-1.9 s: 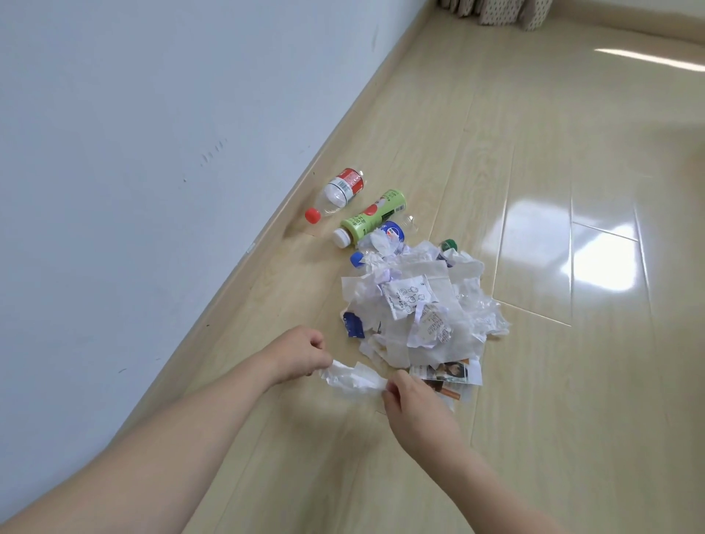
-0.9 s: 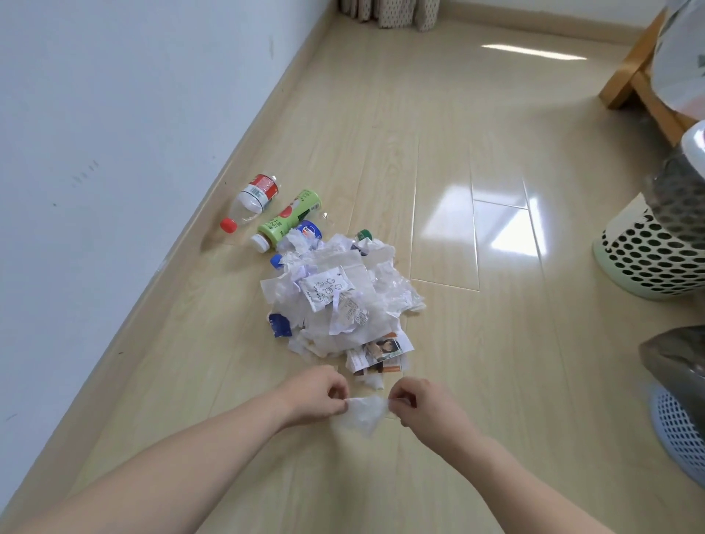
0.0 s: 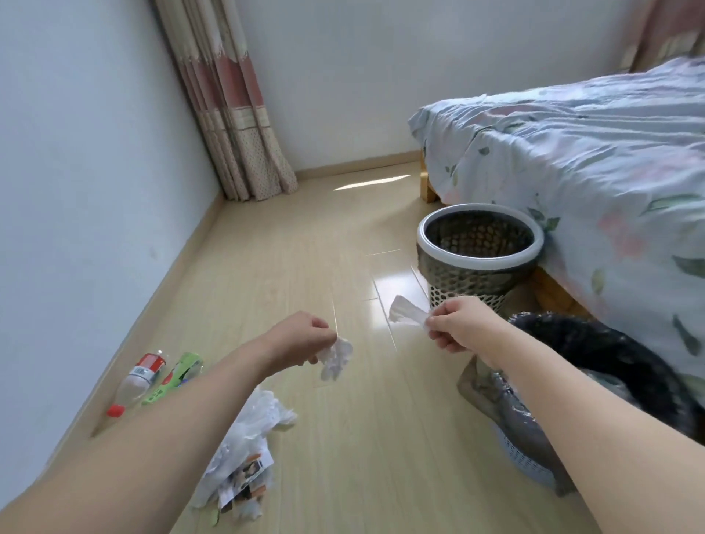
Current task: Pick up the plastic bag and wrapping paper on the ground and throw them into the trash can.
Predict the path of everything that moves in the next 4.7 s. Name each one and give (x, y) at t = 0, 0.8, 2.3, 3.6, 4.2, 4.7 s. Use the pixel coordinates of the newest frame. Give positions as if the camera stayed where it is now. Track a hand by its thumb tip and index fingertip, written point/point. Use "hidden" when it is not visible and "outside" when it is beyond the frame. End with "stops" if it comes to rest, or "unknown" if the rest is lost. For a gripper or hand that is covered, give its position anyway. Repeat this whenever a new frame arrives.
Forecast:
orange and white printed wrapper: (247, 473) hidden (271, 491) (544, 398) stops
left hand: (328, 341)/(324, 349) (494, 333)/(492, 346) (192, 530)/(206, 518) (436, 347)/(449, 348) (101, 468)/(115, 465) (141, 463)/(147, 449)
right hand: (429, 323)/(425, 328) (577, 335)/(575, 327) (259, 485)/(262, 483) (541, 335)/(550, 326) (230, 422)/(230, 409) (191, 435)/(192, 412)

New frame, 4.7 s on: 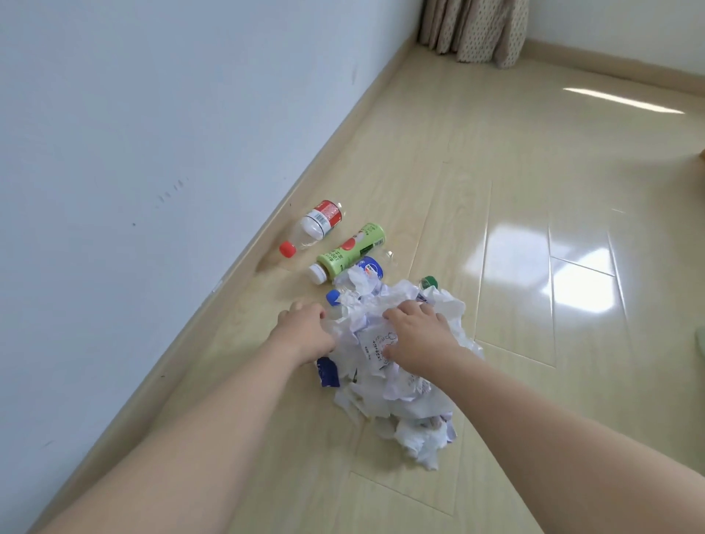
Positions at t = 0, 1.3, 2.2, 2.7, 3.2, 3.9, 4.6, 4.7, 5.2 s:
white packet with black print: (377, 345) outside hidden hidden hidden hidden hidden hidden hidden
white paper scrap: (331, 326) outside hidden hidden hidden hidden hidden hidden hidden
flat lilac paper piece: hidden hidden hidden (385, 371) (393, 384) outside outside outside outside
small crumpled tissue: hidden hidden hidden (402, 391) (425, 391) outside hidden hidden hidden
left hand: (324, 341)/(325, 324) outside (468, 316)/(474, 325) (335, 339)/(335, 349) (394, 359)/(376, 366) outside outside outside (312, 373)/(314, 380)
right hand: (386, 343)/(385, 312) outside (618, 372)/(595, 340) (408, 392)/(416, 380) (440, 387)/(445, 392) outside outside outside (448, 403)/(441, 379)

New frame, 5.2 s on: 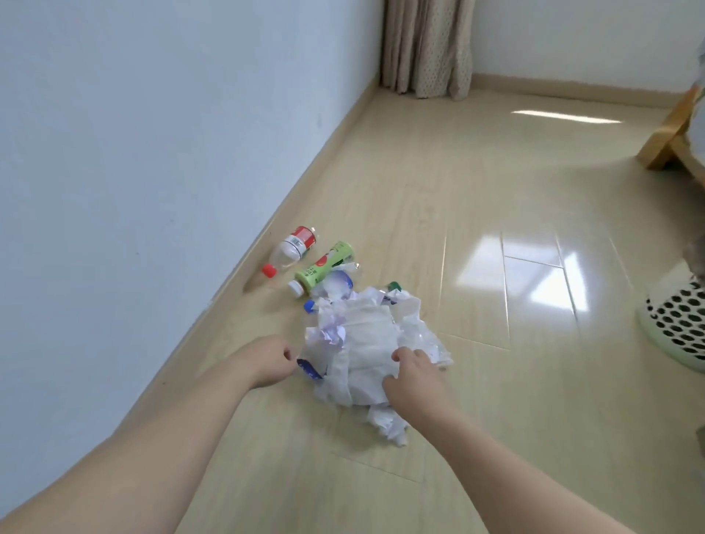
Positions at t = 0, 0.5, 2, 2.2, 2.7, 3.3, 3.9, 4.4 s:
large white tissue sheet: (369, 347) (375, 354) (456, 347) (492, 346) outside outside hidden hidden
small white tissue scrap: hidden hidden (405, 353) (410, 353) (673, 338) outside hidden hidden
small white tissue wad: hidden hidden hidden hidden (457, 366) (457, 366) (457, 366) (453, 341)
left hand: (285, 364)/(286, 368) (295, 361)/(299, 365) (408, 359)/(408, 367) (409, 363)/(410, 367) (646, 332)/(653, 340) outside (497, 312)/(498, 323) (408, 292)/(406, 282)
right hand: (396, 376)/(394, 360) (386, 331)/(388, 332) (496, 310)/(487, 320) (534, 311)/(523, 319) outside outside (530, 358)/(518, 340) (463, 355)/(460, 359)

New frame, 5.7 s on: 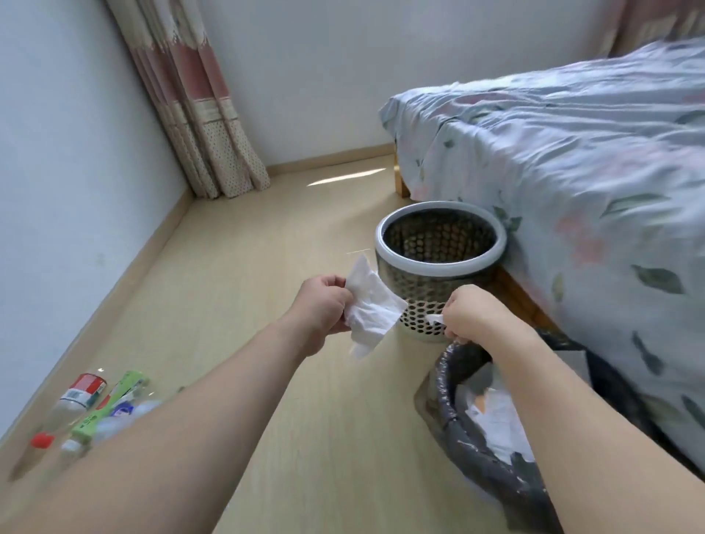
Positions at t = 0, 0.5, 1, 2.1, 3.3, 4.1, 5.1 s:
white tissue square: (372, 306) (564, 430) hidden hidden hidden hidden hidden
dark blue wrapper: (106, 525) (106, 525) (106, 525) (93, 521) outside (92, 432) hidden
crumpled lilac paper: hidden hidden hidden (79, 463) (72, 485) (227, 411) hidden
left hand: (345, 308)/(359, 293) (449, 336)/(464, 336) (87, 398)/(100, 394) outside/(74, 531) outside (46, 439)/(71, 438) (301, 353)/(315, 359)
right hand: (450, 323)/(447, 327) (563, 343)/(556, 350) (180, 390)/(177, 381) (97, 466)/(101, 459) (94, 473)/(92, 481) (254, 388)/(245, 391) (401, 342)/(398, 345)

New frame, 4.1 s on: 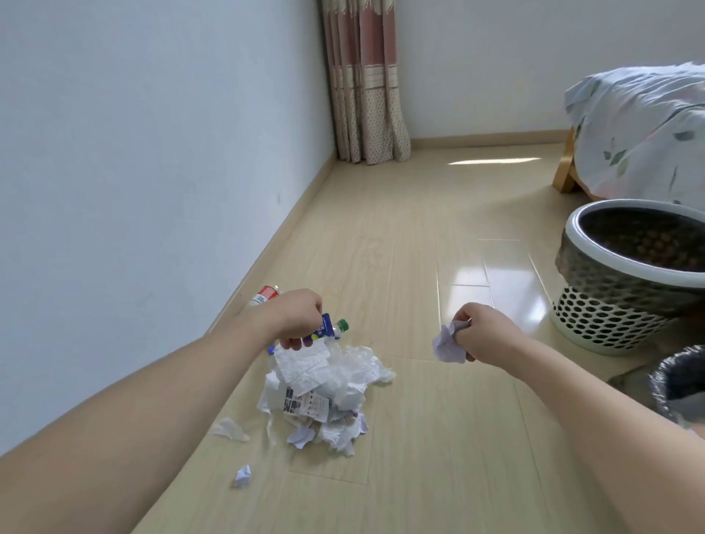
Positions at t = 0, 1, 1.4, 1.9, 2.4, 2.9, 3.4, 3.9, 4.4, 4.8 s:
small lilac paper ball: (242, 476) (242, 476) (242, 476) (244, 471) (260, 441) (425, 335) hidden hidden hidden hidden
thin translucent tissue scrap: (230, 429) (230, 429) (230, 429) (218, 420) (208, 413) (358, 319) outside hidden hidden hidden
left hand: (306, 320)/(316, 326) (510, 315)/(515, 325) (235, 366)/(246, 372) (212, 428)/(215, 432) (205, 425)/(210, 426) (354, 319)/(353, 325) outside (475, 313)/(476, 314) (225, 424)/(219, 428) (225, 411)/(225, 419)
right hand: (466, 332)/(453, 333) (635, 332)/(630, 334) (319, 380)/(314, 370) (237, 464)/(249, 459) (255, 436)/(255, 442) (427, 332)/(423, 344) outside (572, 334)/(559, 326) (300, 394)/(299, 393) (287, 400)/(291, 398)

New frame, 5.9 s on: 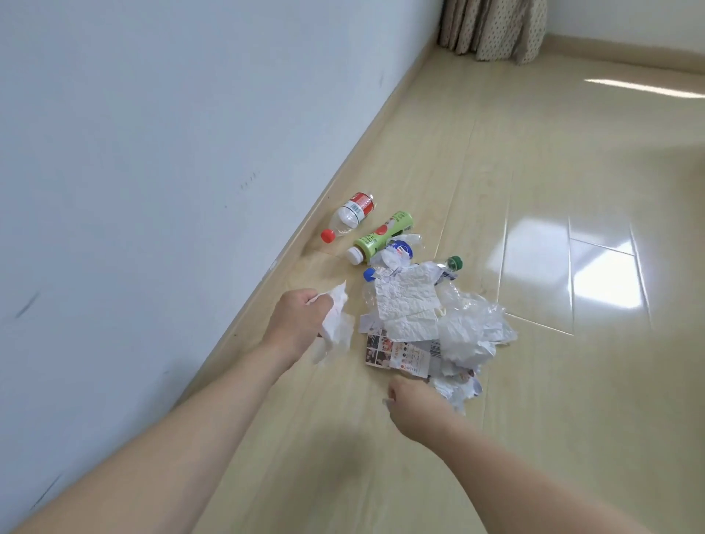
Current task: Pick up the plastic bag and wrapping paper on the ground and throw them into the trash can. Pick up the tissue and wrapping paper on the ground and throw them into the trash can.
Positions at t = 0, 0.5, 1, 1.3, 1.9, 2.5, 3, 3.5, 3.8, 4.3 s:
white tissue with long strip: (334, 319) outside outside hidden hidden hidden hidden hidden hidden hidden
folded lilac paper scrap: (389, 403) outside hidden hidden hidden hidden hidden hidden hidden hidden
small white tissue piece: hidden hidden hidden hidden hidden (329, 250) (335, 253) (335, 253) (333, 253) (449, 258)
thin white tissue scrap: hidden hidden hidden hidden hidden hidden hidden hidden (441, 221) (546, 257)
left hand: (327, 302)/(315, 315) outside outside outside (380, 281)/(376, 287) (335, 269)/(321, 239) (325, 267)/(323, 265) (327, 271)/(324, 264) (326, 267)/(323, 267) (432, 259)/(431, 268)
right hand: (391, 395)/(393, 400) outside outside outside (488, 333)/(475, 309) (418, 270)/(417, 253) (436, 253)/(439, 249) (451, 230)/(447, 229) (458, 217)/(451, 221) (543, 244)/(548, 267)

